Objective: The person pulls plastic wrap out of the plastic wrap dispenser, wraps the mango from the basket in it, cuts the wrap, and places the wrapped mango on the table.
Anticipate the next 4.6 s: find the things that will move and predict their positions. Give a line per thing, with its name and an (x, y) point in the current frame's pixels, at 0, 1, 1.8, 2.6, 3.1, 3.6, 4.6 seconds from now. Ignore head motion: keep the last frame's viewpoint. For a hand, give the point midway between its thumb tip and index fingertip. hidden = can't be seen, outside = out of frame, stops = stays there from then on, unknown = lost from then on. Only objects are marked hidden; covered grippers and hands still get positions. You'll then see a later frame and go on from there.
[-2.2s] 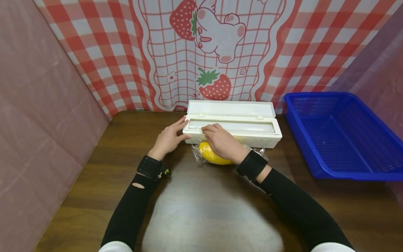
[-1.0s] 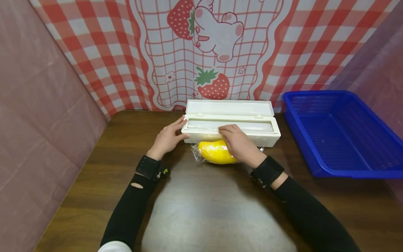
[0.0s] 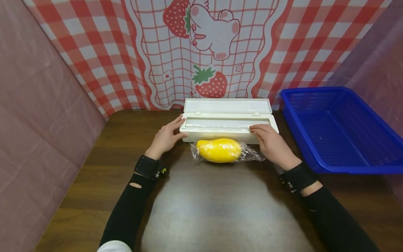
left hand: (190, 126) (190, 126) (190, 129) (207, 140) (219, 148) (219, 155) (225, 150)
right hand: (254, 132) (275, 133) (263, 131) (259, 140) (259, 147) (256, 138) (233, 149)

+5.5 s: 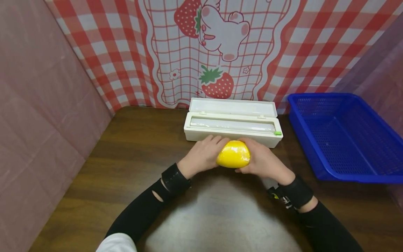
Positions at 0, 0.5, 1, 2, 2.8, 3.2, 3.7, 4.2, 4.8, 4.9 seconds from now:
yellow mango in plastic wrap: (233, 154) (239, 151) (243, 143) (226, 150) (223, 152) (229, 149) (236, 149) (233, 156) (238, 147) (238, 147)
left hand: (230, 152) (238, 150) (234, 144) (213, 125) (210, 133) (219, 126) (234, 150) (234, 157) (236, 149) (235, 148)
right hand: (239, 157) (246, 154) (250, 147) (236, 152) (235, 155) (239, 152) (243, 149) (234, 157) (241, 146) (241, 146)

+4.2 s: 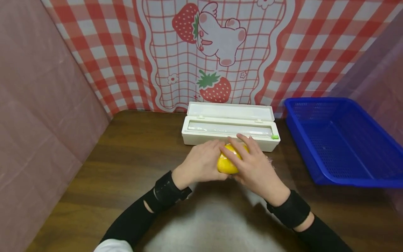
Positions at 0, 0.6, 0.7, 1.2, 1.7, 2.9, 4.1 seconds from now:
yellow mango in plastic wrap: (230, 159) (235, 150) (235, 150) (235, 148) (238, 150) (236, 155) (225, 176)
left hand: (231, 160) (233, 152) (232, 152) (232, 150) (234, 151) (234, 157) (223, 177)
right hand: (231, 161) (238, 149) (238, 149) (238, 154) (254, 137) (254, 141) (237, 167)

